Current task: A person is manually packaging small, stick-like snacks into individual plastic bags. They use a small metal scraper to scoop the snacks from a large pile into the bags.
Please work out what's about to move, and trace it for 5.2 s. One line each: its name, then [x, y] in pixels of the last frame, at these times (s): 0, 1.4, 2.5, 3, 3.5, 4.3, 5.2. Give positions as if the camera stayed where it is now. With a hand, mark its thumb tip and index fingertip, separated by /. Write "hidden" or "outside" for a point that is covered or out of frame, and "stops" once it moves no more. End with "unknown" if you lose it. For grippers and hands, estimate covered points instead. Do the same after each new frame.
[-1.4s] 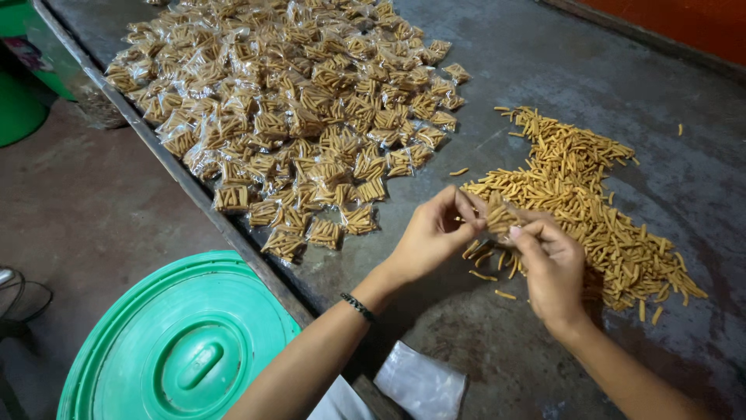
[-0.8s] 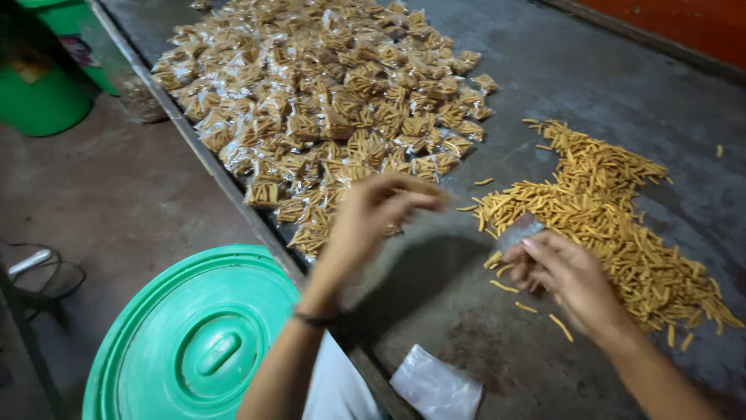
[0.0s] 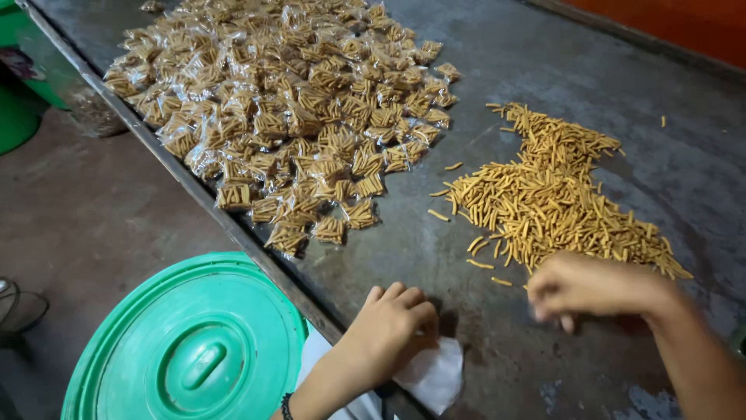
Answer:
small metal scraper: hidden [506, 218] [492, 214] [490, 218] [505, 206] stops
small clear snack bag: [427, 359] [453, 217] [455, 229] [465, 241] [461, 250] [463, 253] [480, 277]
left hand: [435, 345]/[432, 335] [444, 212]/[444, 220] [455, 226]/[450, 231] [463, 262]/[473, 239] [463, 268]/[466, 251] [469, 272]/[476, 263] [475, 257]/[480, 251]
right hand: [540, 319]/[550, 324] [523, 212]/[522, 213] [508, 221]/[508, 222] [505, 230]/[497, 229] [501, 226]/[491, 219] [472, 248]/[468, 230] [480, 250]/[477, 247]

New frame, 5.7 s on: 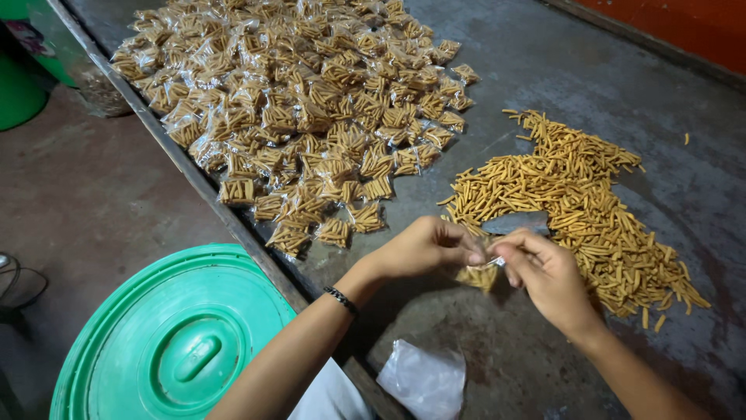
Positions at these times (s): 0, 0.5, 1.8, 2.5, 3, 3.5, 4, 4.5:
small metal scraper: [515, 224] [515, 224] [515, 224] [515, 224] [511, 218] [473, 220] [511, 208] [510, 208]
small clear snack bag: [480, 272] [495, 244] [497, 246] [296, 178] hidden hidden hidden hidden
small clear snack bag: hidden hidden hidden hidden [424, 374] [428, 359] [447, 241] [453, 234]
left hand: [483, 258]/[483, 255] [476, 250]/[471, 237] [490, 248]/[506, 236] [286, 168]/[281, 174] [437, 348]/[422, 295] [438, 329]/[436, 302] [447, 225]/[441, 220] [456, 227]/[452, 222]
right hand: [506, 249]/[496, 253] [490, 255]/[498, 223] [510, 237]/[498, 230] [487, 257]/[478, 252] [533, 233]/[523, 215] [487, 238]/[483, 241] [521, 218]/[520, 217] [525, 213]/[523, 212]

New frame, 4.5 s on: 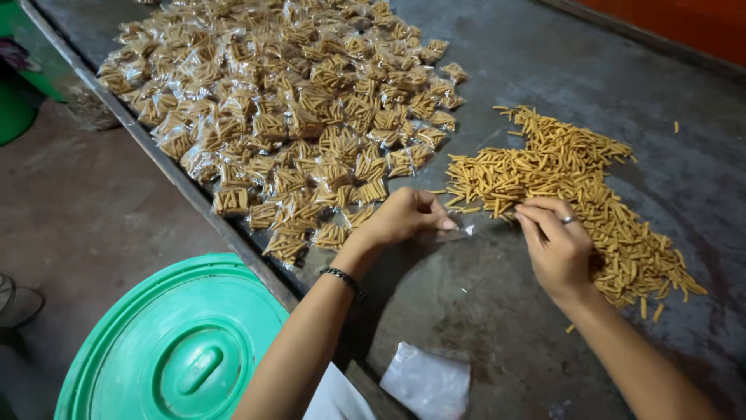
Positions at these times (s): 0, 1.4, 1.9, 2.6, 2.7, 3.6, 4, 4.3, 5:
small metal scraper: [504, 207] [507, 206] [483, 220] [490, 218] [488, 218] [510, 198] [513, 218] [524, 205] [514, 201]
small clear snack bag: [448, 234] [449, 220] [452, 236] [460, 244] [462, 244] [464, 230] [459, 222] [455, 225] [466, 231]
left hand: [451, 227]/[447, 223] [453, 215]/[445, 226] [461, 233]/[455, 238] [460, 269]/[469, 252] [461, 268]/[470, 250] [470, 242]/[474, 238] [466, 226]/[462, 235] [461, 238]/[464, 233] [464, 250]/[463, 242]
right hand: [518, 211]/[516, 210] [526, 205]/[525, 205] [497, 228]/[493, 225] [515, 218]/[500, 218] [513, 227]/[499, 227] [530, 211]/[526, 203] [537, 228]/[535, 224] [546, 206]/[542, 204] [535, 208]/[528, 204]

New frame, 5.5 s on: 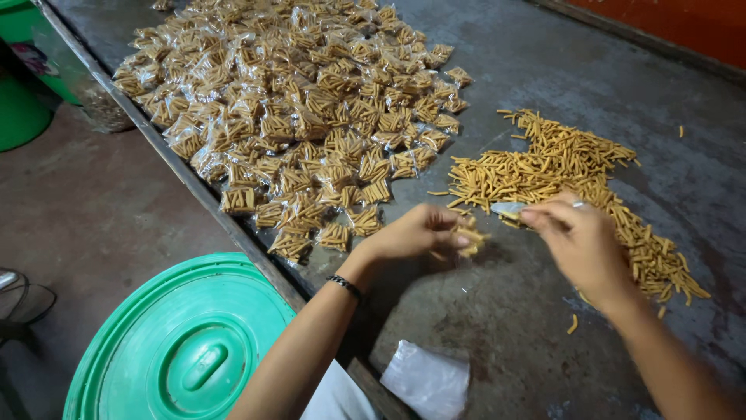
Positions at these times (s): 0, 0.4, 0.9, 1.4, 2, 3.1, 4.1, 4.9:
small clear snack bag: [470, 240] [476, 248] [478, 248] [490, 247] [479, 239] [474, 268] [479, 259] [478, 261]
left hand: [468, 244]/[474, 246] [474, 257]/[483, 248] [475, 255]/[490, 236] [474, 227]/[490, 206] [486, 250]/[478, 256] [477, 274]/[484, 274] [480, 268]/[487, 261] [479, 253]/[484, 248]
right hand: [529, 217]/[526, 211] [509, 229]/[501, 218] [506, 236]/[498, 223] [508, 244]/[507, 244] [506, 229]/[506, 221] [490, 260]/[478, 247] [505, 252]/[494, 243] [495, 245]/[504, 257]

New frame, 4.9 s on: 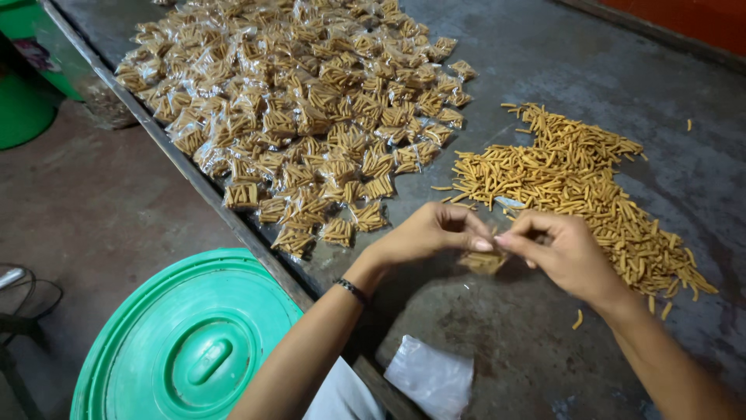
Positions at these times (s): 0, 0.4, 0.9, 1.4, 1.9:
small clear snack bag: [484, 257] [493, 212] [496, 218] [494, 238] [472, 247]
left hand: [485, 248]/[490, 243] [482, 221]/[478, 207] [484, 214]/[482, 201] [484, 235]/[506, 224] [448, 240]/[452, 228]
right hand: [501, 240]/[509, 252] [499, 230]/[507, 227] [518, 217]/[516, 223] [506, 237]/[494, 226] [490, 245]/[461, 242]

